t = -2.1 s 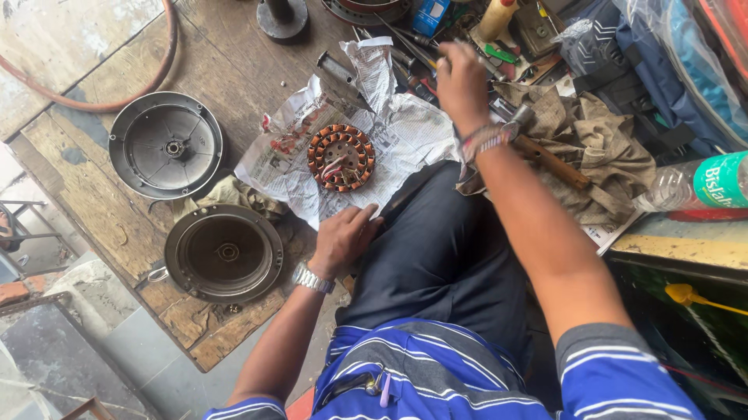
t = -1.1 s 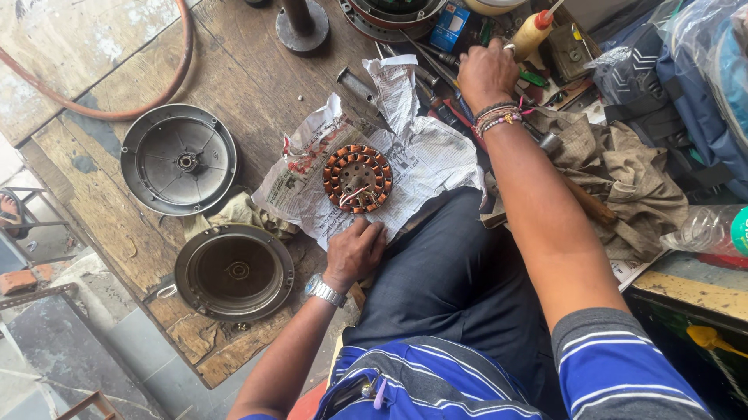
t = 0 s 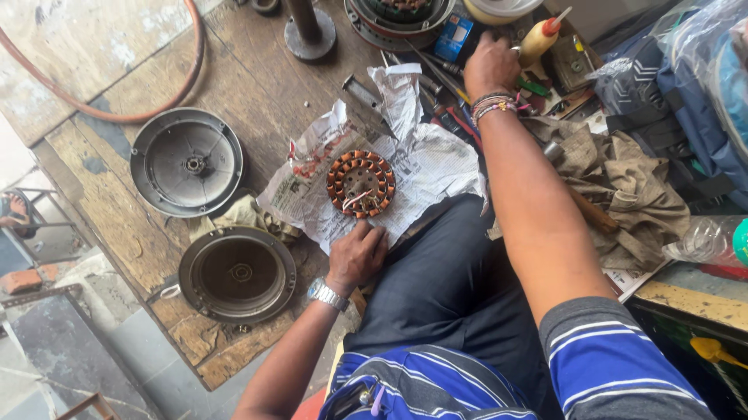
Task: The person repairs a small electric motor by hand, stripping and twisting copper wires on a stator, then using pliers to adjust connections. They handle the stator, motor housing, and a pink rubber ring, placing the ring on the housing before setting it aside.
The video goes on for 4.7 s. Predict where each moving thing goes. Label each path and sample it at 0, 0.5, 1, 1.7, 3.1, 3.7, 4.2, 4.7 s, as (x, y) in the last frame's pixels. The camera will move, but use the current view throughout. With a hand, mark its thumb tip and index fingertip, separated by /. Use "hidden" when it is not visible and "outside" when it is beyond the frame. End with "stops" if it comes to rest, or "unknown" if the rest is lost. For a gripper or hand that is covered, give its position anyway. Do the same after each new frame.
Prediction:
short thin whitish wire piece: hidden (491, 54) (476, 189) hidden hidden (395, 221) (381, 226) (366, 232)
left hand: (387, 237)/(383, 232) (388, 236)/(383, 232) (407, 246)/(401, 228) (442, 365)/(454, 365) (400, 379)/(417, 375) (386, 221)/(384, 222) (301, 221)/(303, 221) (352, 225)/(352, 220)
right hand: (479, 45)/(486, 39) (503, 54)/(501, 54) (479, 181)/(473, 182) (435, 229)/(456, 205) (413, 228)/(417, 225) (407, 218)/(395, 211) (433, 193)/(432, 197) (381, 236)/(375, 237)

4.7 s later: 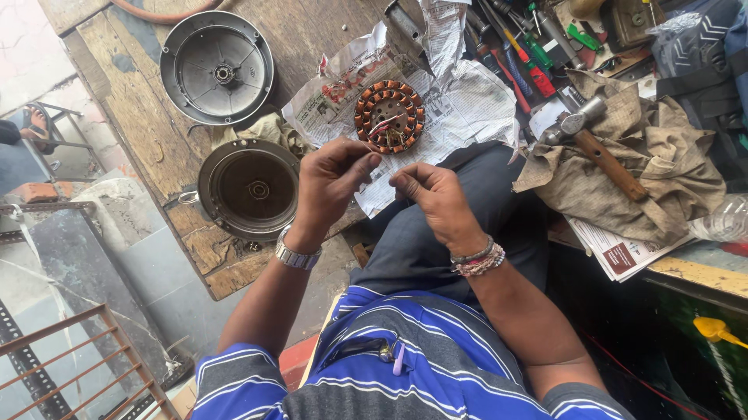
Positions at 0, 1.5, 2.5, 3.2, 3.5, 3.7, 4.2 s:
short thin whitish wire piece: (387, 170) (377, 117) (401, 66) (410, 78) (408, 77) (402, 62) (384, 22)
left hand: (375, 159)/(375, 153) (381, 119)/(385, 113) (395, 93)/(400, 90) (405, 99)/(407, 85) (399, 95)/(404, 80) (402, 97)/(405, 83) (389, 47)/(385, 26)
right hand: (400, 178)/(393, 180) (404, 174)/(405, 167) (448, 112)/(468, 101) (400, 81)/(411, 74) (422, 86)/(443, 60) (444, 116)/(459, 99) (396, 83)/(412, 45)

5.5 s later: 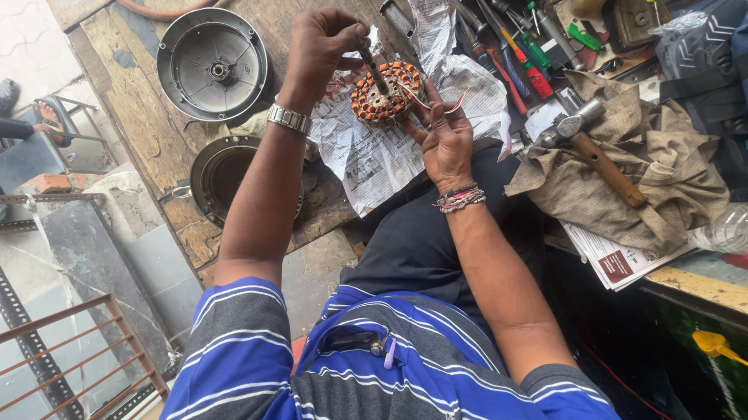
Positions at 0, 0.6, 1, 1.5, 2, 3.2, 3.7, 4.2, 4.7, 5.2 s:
copper-wound motor stator with shaft and leads: (386, 93) (387, 94) (389, 94) (398, 104) stops
left hand: (361, 26)/(362, 27) (352, 21)/(353, 25) (362, 32)/(363, 36) (389, 74)/(393, 70) (399, 134)/(402, 122) (375, 126)/(385, 124) (410, 126)/(396, 121) (395, 124)/(386, 127) (396, 122)/(386, 120) (399, 119)/(394, 115)
right hand: (438, 107)/(433, 100) (439, 108)/(434, 100) (441, 108)/(434, 105) (446, 113)/(442, 110) (459, 110)/(452, 111) (453, 111)/(455, 110) (436, 124)/(429, 112) (411, 131)/(408, 118) (430, 123)/(425, 114) (425, 124)/(426, 115)

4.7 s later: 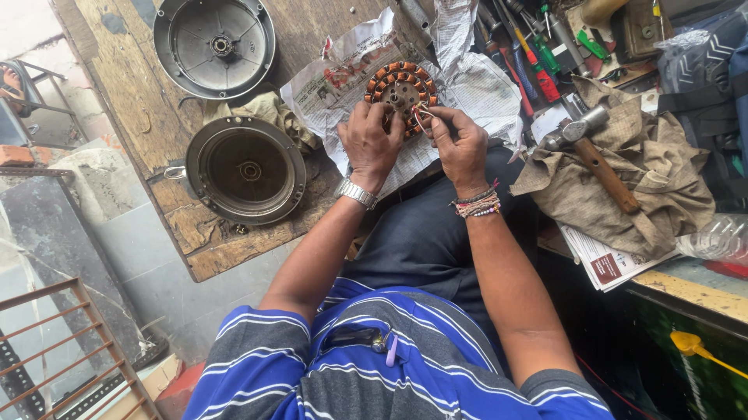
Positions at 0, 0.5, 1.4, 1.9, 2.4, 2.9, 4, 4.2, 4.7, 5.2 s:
left hand: (398, 115)/(388, 112) (402, 112)/(397, 108) (402, 120)/(404, 109) (406, 114)/(406, 111) (397, 127)/(393, 120) (394, 127)/(394, 118) (388, 122)/(394, 108) (389, 121)/(388, 116) (386, 127)/(387, 112) (390, 107)/(386, 113)
right hand: (433, 119)/(429, 109) (429, 120)/(430, 111) (420, 120)/(424, 113) (422, 118)/(425, 112) (407, 119)/(412, 111) (406, 124)/(406, 116) (402, 122)/(400, 109) stops

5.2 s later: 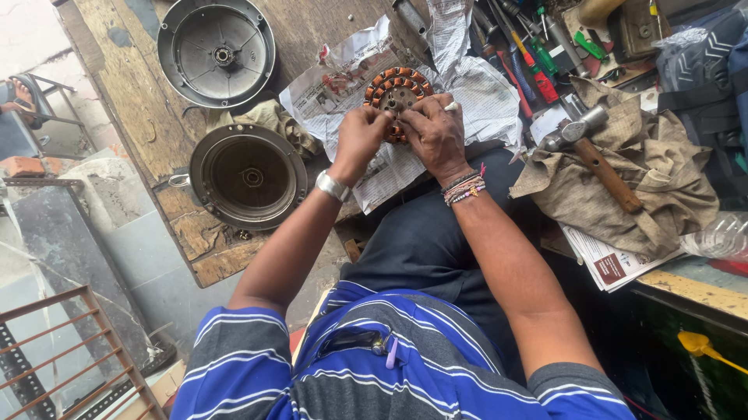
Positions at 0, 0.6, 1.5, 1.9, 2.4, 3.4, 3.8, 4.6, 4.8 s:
left hand: (390, 112)/(387, 118) (389, 120)/(387, 124) (392, 122)/(390, 118) (388, 119)/(388, 123) (383, 116)/(377, 96) (413, 93)/(405, 89) (418, 81)/(412, 78) (399, 125)/(397, 115) (404, 120)/(396, 118)
right hand: (400, 125)/(401, 115) (399, 127)/(400, 117) (401, 127)/(400, 116) (401, 127)/(400, 118) (411, 127)/(414, 116) (412, 132)/(419, 131) (409, 120)/(419, 124) (413, 127)/(416, 116) (412, 126)/(415, 115)

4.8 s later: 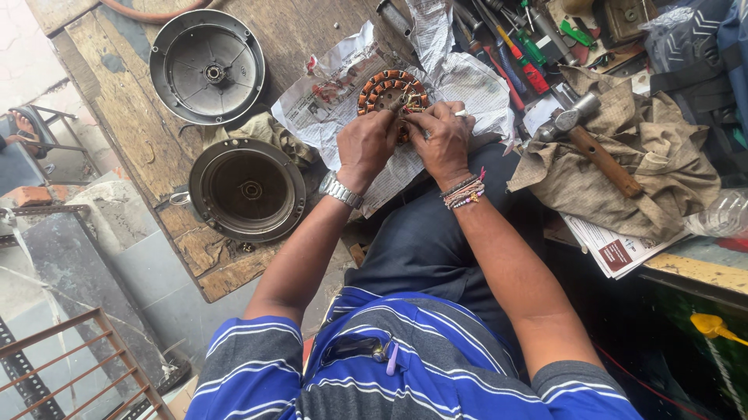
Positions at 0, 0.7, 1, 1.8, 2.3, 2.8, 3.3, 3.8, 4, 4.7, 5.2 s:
left hand: (398, 122)/(389, 120) (395, 129)/(395, 121) (402, 133)/(403, 119) (391, 105)/(387, 91) (399, 98)/(393, 87) (392, 84)/(389, 77) (392, 72)/(386, 70) (390, 77)/(386, 71) (391, 80)/(386, 73) (400, 82)/(396, 71) (402, 75)/(397, 66)
right hand: (406, 127)/(408, 117) (403, 129)/(404, 118) (404, 129)/(405, 121) (395, 137)/(405, 129) (404, 117)/(411, 117) (400, 110)/(407, 110) (402, 110)/(407, 106) (398, 115)/(410, 64) (403, 112)/(400, 75) (411, 112)/(412, 115) (402, 119)/(405, 108)

